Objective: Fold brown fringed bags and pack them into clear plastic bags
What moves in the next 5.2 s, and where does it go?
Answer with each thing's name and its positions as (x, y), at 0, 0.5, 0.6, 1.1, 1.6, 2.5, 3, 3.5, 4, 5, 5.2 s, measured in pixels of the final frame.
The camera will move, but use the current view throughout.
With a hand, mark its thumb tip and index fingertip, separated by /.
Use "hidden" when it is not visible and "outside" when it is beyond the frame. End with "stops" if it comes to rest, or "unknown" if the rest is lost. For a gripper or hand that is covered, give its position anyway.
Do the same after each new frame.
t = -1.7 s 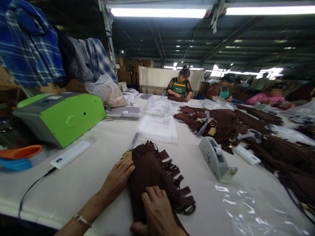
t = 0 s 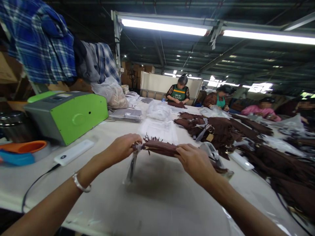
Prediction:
brown fringed bag with strap and tag: (165, 149) (172, 179) (171, 177) (169, 179) (171, 178) (167, 181) (165, 180) (164, 179) (163, 179) stops
left hand: (135, 146)/(139, 147) (133, 175)/(139, 166) (130, 173)/(137, 169) (107, 183)/(115, 183) (142, 185)/(146, 185) (119, 165)/(121, 159) (135, 189)/(134, 189) (122, 199)/(117, 201) (118, 186)/(116, 188) (119, 177)/(123, 170) (117, 176)/(120, 171)
right hand: (176, 155)/(176, 157) (150, 198)/(150, 177) (148, 198)/(148, 174) (149, 181)/(148, 171) (150, 185)/(148, 180) (150, 185)/(151, 170) (158, 194)/(156, 188) (128, 186)/(123, 177) (132, 166)/(129, 165) (126, 172)/(127, 175) (126, 172)/(125, 167)

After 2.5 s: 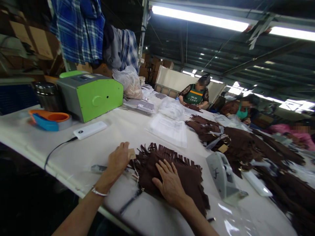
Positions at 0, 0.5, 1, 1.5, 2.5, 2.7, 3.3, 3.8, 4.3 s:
brown fringed bag with strap and tag: (171, 180) (170, 179) (169, 177) (167, 176) (167, 176) (167, 175) (168, 175) (169, 173) (169, 177)
left hand: (127, 152)/(129, 146) (139, 178)/(137, 177) (125, 184)/(121, 184) (123, 171)/(122, 171) (126, 163)/(130, 157) (124, 161)/(127, 158) (133, 157)/(134, 152) (131, 159)/(135, 155) (181, 173)/(184, 161)
right hand: (154, 178)/(156, 164) (160, 190)/(159, 183) (133, 173)/(129, 164) (139, 156)/(136, 154) (133, 159)/(133, 163) (133, 160)/(132, 155) (138, 152)/(136, 153) (142, 182)/(141, 164) (206, 174)/(205, 171)

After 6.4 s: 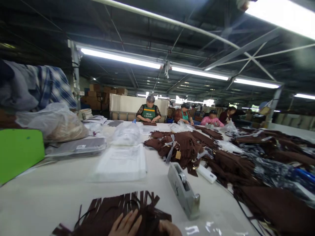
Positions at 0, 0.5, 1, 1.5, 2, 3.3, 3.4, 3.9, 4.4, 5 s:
brown fringed bag with strap and tag: hidden (124, 223) outside outside outside outside outside outside outside outside

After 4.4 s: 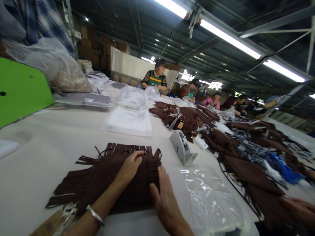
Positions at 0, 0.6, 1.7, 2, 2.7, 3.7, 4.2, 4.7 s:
brown fringed bag with strap and tag: (121, 180) (124, 181) (120, 180) (117, 182) (122, 184) (125, 184) (129, 178) (127, 177)
left hand: (141, 157)/(144, 153) (161, 189)/(163, 167) (40, 210)/(55, 185) (52, 198)/(64, 187) (67, 205)/(75, 200) (67, 189)/(74, 182) (79, 174)/(83, 173) (73, 173)/(78, 171)
right hand: (150, 186)/(156, 168) (164, 152)/(165, 158) (63, 204)/(66, 181) (63, 203)/(60, 185) (118, 178)/(115, 179) (107, 195)/(99, 202) (91, 171)/(90, 167) (83, 165)/(79, 164)

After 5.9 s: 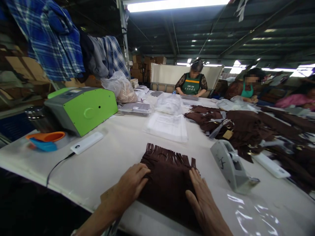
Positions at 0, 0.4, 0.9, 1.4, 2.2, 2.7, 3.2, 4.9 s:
brown fringed bag with strap and tag: (167, 187) (165, 185) (165, 179) (167, 175) (168, 165) (168, 166) (164, 168) (165, 184)
left hand: (148, 181)/(155, 172) (158, 184)/(162, 183) (156, 177)/(153, 156) (150, 155)/(152, 148) (166, 156)/(162, 147) (167, 156)/(167, 156) (148, 157)/(152, 147) (189, 190)/(196, 197)
right hand: (184, 189)/(186, 171) (173, 191)/(177, 173) (171, 185)/(176, 165) (187, 170)/(185, 161) (173, 155)/(178, 153) (172, 159)/(174, 161) (179, 179)/(176, 156) (199, 166)/(195, 160)

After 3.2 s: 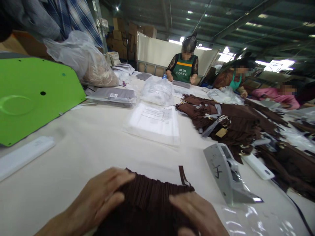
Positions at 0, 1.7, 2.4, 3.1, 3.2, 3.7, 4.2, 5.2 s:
brown fringed bag with strap and tag: (150, 210) (151, 229) outside (141, 217) (140, 225) (143, 206) stops
left hand: (124, 187)/(132, 166) (185, 235)/outside outside (170, 207)/(182, 193) (163, 196)/(175, 186) outside (184, 231)/(189, 227) outside/(196, 228)
right hand: (173, 225)/(169, 188) (199, 194)/(192, 181) outside outside/(169, 223) outside/(171, 220) (207, 235)/(203, 230) (209, 222)/(202, 214) (204, 234)/(200, 233)

